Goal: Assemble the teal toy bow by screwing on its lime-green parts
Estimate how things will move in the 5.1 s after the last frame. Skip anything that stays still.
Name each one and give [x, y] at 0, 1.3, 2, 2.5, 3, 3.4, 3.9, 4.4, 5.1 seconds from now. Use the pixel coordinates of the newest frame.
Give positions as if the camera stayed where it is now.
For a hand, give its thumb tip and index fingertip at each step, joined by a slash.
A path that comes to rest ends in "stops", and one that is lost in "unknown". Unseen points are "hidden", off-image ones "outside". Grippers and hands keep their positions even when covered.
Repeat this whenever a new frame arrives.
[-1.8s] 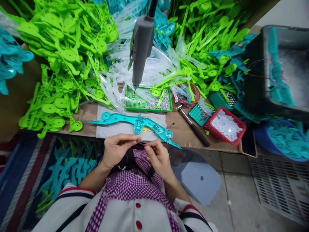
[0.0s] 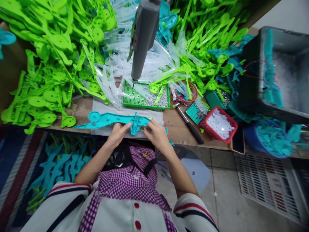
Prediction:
left hand: [133, 123]/[133, 123] [136, 125]/[135, 119] [125, 128]/[127, 124] [121, 119]/[121, 121] [119, 119]/[119, 121] [126, 125]/[128, 126] [122, 121]/[123, 121] [93, 117]/[90, 116] [77, 110]/[72, 114]
right hand: [145, 128]/[144, 131] [141, 125]/[139, 127] [134, 124]/[132, 126] [140, 125]/[136, 123] [135, 123]/[135, 123] [138, 129]/[133, 127] [138, 130]/[132, 127] [163, 123]/[164, 118] [140, 116]/[139, 117]

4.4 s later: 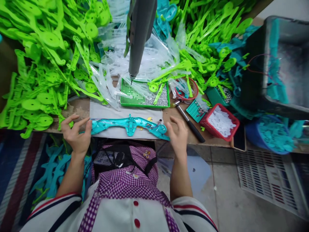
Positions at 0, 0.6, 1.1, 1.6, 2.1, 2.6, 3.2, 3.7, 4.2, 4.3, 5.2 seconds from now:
teal toy bow body: [130, 124] [131, 125] [137, 125] [138, 125] [146, 126] [137, 123] [135, 126] [139, 127] [141, 126] [143, 126] [139, 124]
lime-green bow limb with disc: [61, 117] [61, 117] [61, 117] [61, 117] [61, 117] [61, 117] [61, 117] [72, 118] [73, 115] [75, 116] [97, 119]
left hand: [90, 120]/[88, 119] [74, 113]/[69, 118] [83, 108]/[80, 110] unknown
right hand: [164, 123]/[164, 117] [139, 116]/[139, 117] [146, 118]/[146, 120] [148, 119]/[148, 120] [154, 120]/[154, 121] [129, 115]/[126, 111] [105, 126]/[103, 126] [104, 131]/[102, 130] [100, 119]/[100, 114] [99, 118]/[100, 118] [109, 128]/[102, 118]

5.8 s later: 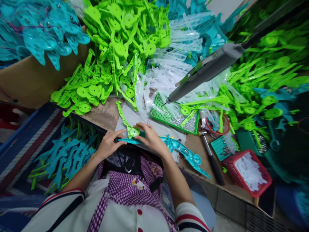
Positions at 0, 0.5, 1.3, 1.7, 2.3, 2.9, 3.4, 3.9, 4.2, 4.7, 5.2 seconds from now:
teal toy bow body: [168, 143] [173, 148] [177, 149] [157, 140] stops
lime-green bow limb with disc: [127, 124] [127, 122] [127, 122] [127, 122] [126, 120] [124, 113] [125, 112] [129, 120] [128, 120] [129, 121] [129, 123]
left hand: [125, 141]/[126, 131] [125, 139]/[124, 129] [163, 129]/[164, 120] [160, 144]/[171, 145] [133, 136]/[139, 133] [121, 118]/[123, 122] [120, 114]/[121, 118] [129, 124]/[131, 123] [129, 125]/[130, 124] [129, 125]/[130, 125] [123, 118]/[126, 116]
right hand: [135, 138]/[134, 124] [149, 130]/[148, 126] [157, 133]/[155, 136] [179, 129]/[166, 126] [134, 135]/[134, 142] [123, 121]/[124, 122] [122, 116]/[122, 118] [125, 109]/[124, 110] [125, 109]/[125, 110] [123, 109]/[123, 110] [127, 109]/[129, 110]

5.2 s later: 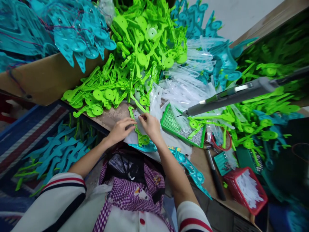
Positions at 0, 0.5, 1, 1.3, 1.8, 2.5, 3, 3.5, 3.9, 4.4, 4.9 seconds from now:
lime-green bow limb with disc: [137, 129] [133, 120] [138, 129] [137, 130] [137, 129] [137, 129] [137, 130] [137, 131] [137, 131] [136, 130] [138, 137]
left hand: [135, 125]/[137, 124] [134, 115]/[135, 115] [134, 116]/[135, 115] [134, 116]/[135, 115] [134, 117]/[134, 115] [134, 116]/[134, 116] [134, 117]/[134, 116] [134, 117]/[134, 116] [134, 117]/[134, 116] [135, 116]/[134, 115] [141, 134]/[140, 135]
right hand: [139, 116]/[139, 117] [132, 122]/[132, 122] [139, 125]/[136, 125] [138, 128]/[138, 129] [135, 129]/[141, 131] [138, 129]/[140, 130] [138, 129]/[140, 130] [138, 129]/[139, 130] [137, 129]/[138, 130] [140, 138]/[138, 138] [144, 136]/[142, 135]

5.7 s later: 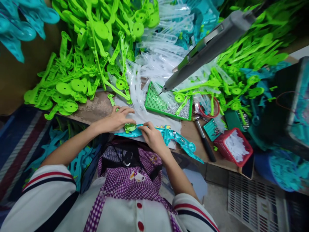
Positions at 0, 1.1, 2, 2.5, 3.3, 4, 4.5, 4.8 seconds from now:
lime-green bow limb with disc: [126, 125] [125, 127] [117, 110] [116, 109] [122, 117] [121, 115] [120, 115] [117, 109]
left hand: [126, 122]/[134, 124] [125, 123]/[137, 126] [125, 124]/[138, 130] [124, 124]/[139, 128] [112, 111]/[114, 107] [117, 110]/[118, 106] [118, 110]/[117, 105] [116, 108]/[116, 106]
right hand: [141, 131]/[137, 128] [146, 130]/[140, 128] [156, 128]/[155, 124] [156, 129]/[153, 128] [125, 118]/[123, 118] [124, 121]/[123, 120] [122, 121]/[120, 118] [119, 118]/[116, 113]

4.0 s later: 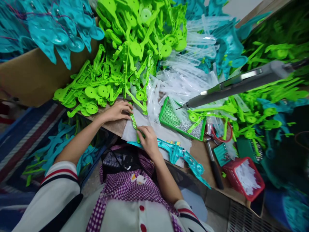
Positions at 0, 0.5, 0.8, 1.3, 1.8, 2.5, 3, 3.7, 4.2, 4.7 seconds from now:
lime-green bow limb with disc: [134, 123] [133, 123] [131, 117] [132, 117] [136, 128] [135, 125] [137, 128] [137, 128] [139, 132] [139, 130]
translucent curved plastic strip: hidden hidden hidden hidden hidden hidden hidden hidden [148, 127] [123, 113]
left hand: [132, 118]/[133, 114] [133, 119]/[132, 114] [132, 116]/[132, 114] [131, 115]/[132, 114] [131, 115]/[132, 113] [132, 116]/[133, 113] [132, 116]/[133, 113] [132, 114]/[133, 109] [147, 129]/[150, 120] [132, 122]/[127, 116]
right hand: [137, 131]/[135, 129] [135, 130]/[133, 126] [133, 126]/[130, 120] [132, 125]/[130, 120] [141, 119]/[137, 114] [137, 129]/[137, 127] [147, 135]/[143, 131] [156, 124]/[161, 116] [181, 129]/[182, 128] [164, 137]/[161, 129]

